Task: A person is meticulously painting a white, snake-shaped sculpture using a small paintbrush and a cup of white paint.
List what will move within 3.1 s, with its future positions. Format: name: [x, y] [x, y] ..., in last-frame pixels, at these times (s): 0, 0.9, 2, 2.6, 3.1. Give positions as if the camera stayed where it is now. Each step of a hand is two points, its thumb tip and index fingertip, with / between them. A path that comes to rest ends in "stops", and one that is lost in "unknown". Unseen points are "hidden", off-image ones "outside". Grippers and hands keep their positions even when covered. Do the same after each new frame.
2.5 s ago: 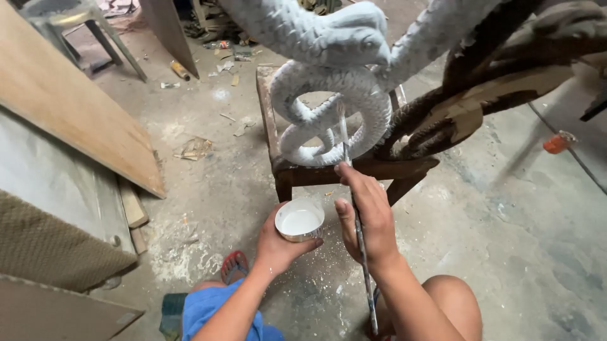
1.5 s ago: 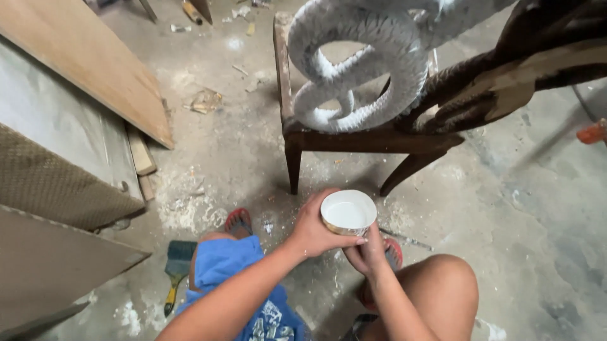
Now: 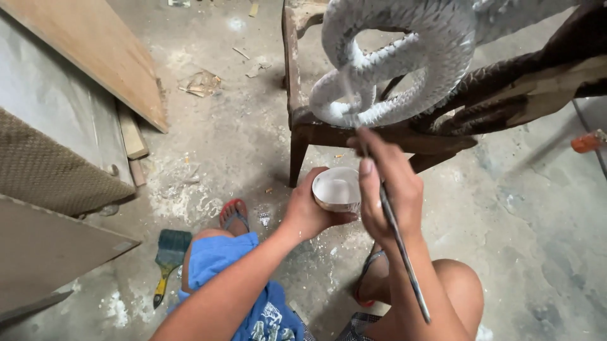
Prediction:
small cup of white paint: [338, 190] [341, 193] [336, 194] [335, 194] [357, 216]
long thin paintbrush: [384, 199] [442, 174] [461, 163] [442, 196] [385, 220]
left hand: [355, 217]/[334, 173] [358, 223]/[334, 176] [356, 223]/[334, 175] [351, 222]/[330, 178] [376, 249]/[359, 195]
right hand: [370, 161]/[359, 131] [417, 125]/[400, 102] [436, 122]/[411, 98] [424, 163]/[405, 146] [377, 194]/[347, 198]

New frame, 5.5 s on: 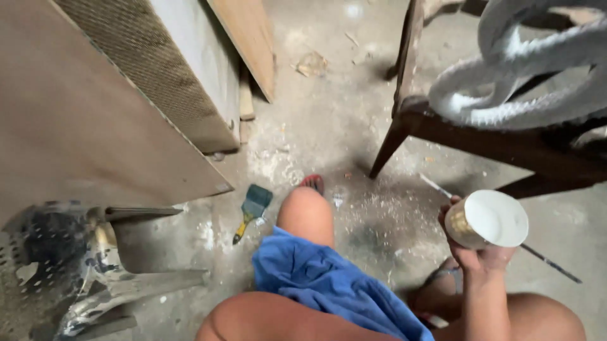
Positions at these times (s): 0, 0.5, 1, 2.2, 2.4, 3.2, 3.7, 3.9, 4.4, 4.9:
small cup of white paint: [487, 221] [498, 223] [498, 222] [498, 227] [501, 226] [470, 220] [425, 176] [418, 169] [418, 174] [415, 168]
long thin paintbrush: [517, 243] [531, 248] [530, 247] [532, 251] [535, 252] [508, 239] [606, 247] outside [591, 181] outside
blue printed cloth: [327, 284] [327, 284] [327, 284] [357, 237] [340, 234] [342, 249] stops
right hand: [516, 213]/[475, 199] [530, 216]/[485, 199] [532, 215]/[491, 200] [526, 218]/[479, 202] [536, 229]/[485, 201] [517, 207]/[457, 192] [558, 192]/[527, 189] [554, 191]/[544, 184] [492, 161]/[482, 175] [565, 168]/[543, 181]

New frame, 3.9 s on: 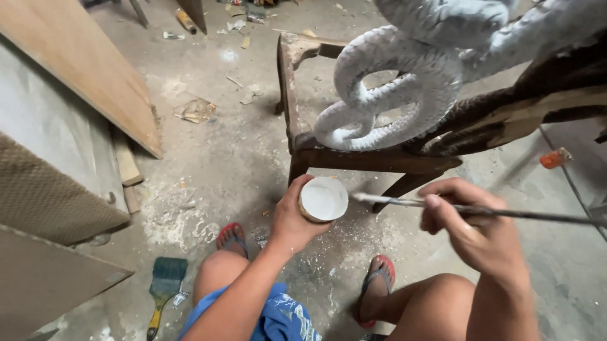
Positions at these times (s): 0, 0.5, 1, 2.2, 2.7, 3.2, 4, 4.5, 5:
long thin paintbrush: [479, 210] [442, 183] [460, 189] [491, 221] [506, 206] [500, 218] [496, 233] [503, 235] [486, 222]
right hand: [424, 199]/[416, 195] [376, 183]/[373, 196] [424, 176]/[414, 189] [461, 153]/[455, 124] [494, 163]/[488, 136] [483, 167]/[475, 140] [474, 168]/[469, 138] [478, 161]/[466, 134] [446, 144]/[437, 116]

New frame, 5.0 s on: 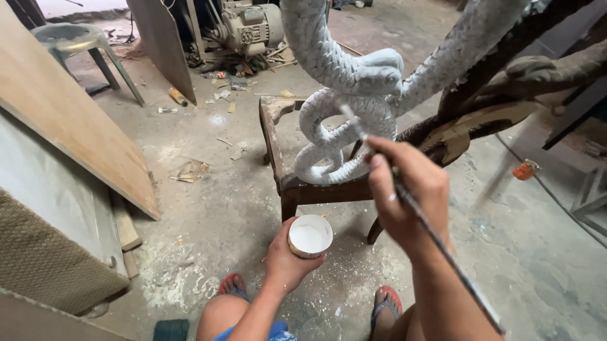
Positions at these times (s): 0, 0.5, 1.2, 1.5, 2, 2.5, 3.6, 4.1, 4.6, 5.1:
long thin paintbrush: [417, 210] [410, 216] [399, 219] [400, 224] [390, 225] [393, 225] [394, 197] [410, 203] [365, 216] [369, 210]
right hand: [377, 159]/[369, 142] [373, 160]/[366, 143] [371, 173]/[367, 150] [372, 182]/[368, 158] [373, 190]/[372, 167] [377, 191]/[377, 167] [364, 202]/[363, 212] [388, 184]/[382, 169] [347, 192]/[343, 178] [359, 192]/[359, 175]

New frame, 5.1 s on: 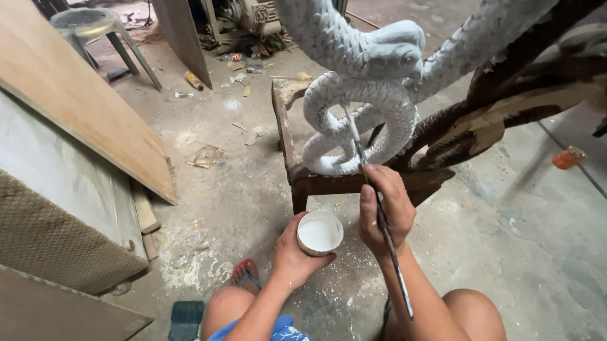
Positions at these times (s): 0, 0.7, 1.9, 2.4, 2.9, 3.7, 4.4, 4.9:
long thin paintbrush: [379, 210] [380, 206] [380, 212] [392, 217] [404, 227] [385, 225] [379, 221] [437, 195]
right hand: [368, 189]/[369, 170] [371, 187]/[373, 170] [365, 187]/[369, 172] [376, 184]/[375, 165] [372, 172]/[367, 155] [363, 185]/[356, 164] [357, 192]/[355, 175] [376, 208]/[372, 214]

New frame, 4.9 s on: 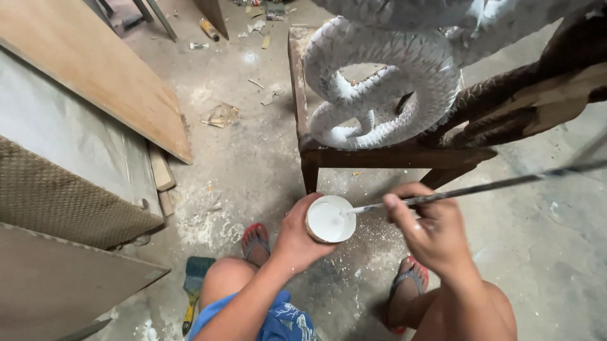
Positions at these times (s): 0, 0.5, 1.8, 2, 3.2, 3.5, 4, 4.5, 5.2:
small cup of white paint: [330, 220] [326, 219] [318, 210] [317, 212] [320, 213] [320, 214] [319, 215] [318, 214] [315, 214]
long thin paintbrush: [469, 190] [422, 184] [435, 197] [424, 194] [374, 219] [369, 226] [373, 225] [375, 227] [375, 230]
left hand: [337, 243]/[322, 197] [338, 246]/[317, 199] [330, 240]/[307, 192] [330, 240]/[307, 192] [331, 242]/[310, 194] [333, 241]/[313, 193] [333, 242]/[311, 194] stops
right hand: [388, 199]/[383, 204] [380, 190]/[373, 198] [397, 155]/[387, 137] [396, 158]/[386, 135] [356, 177]/[348, 157] [348, 178]/[336, 157] [351, 180]/[345, 158] [350, 178]/[342, 160] [353, 182]/[348, 163]

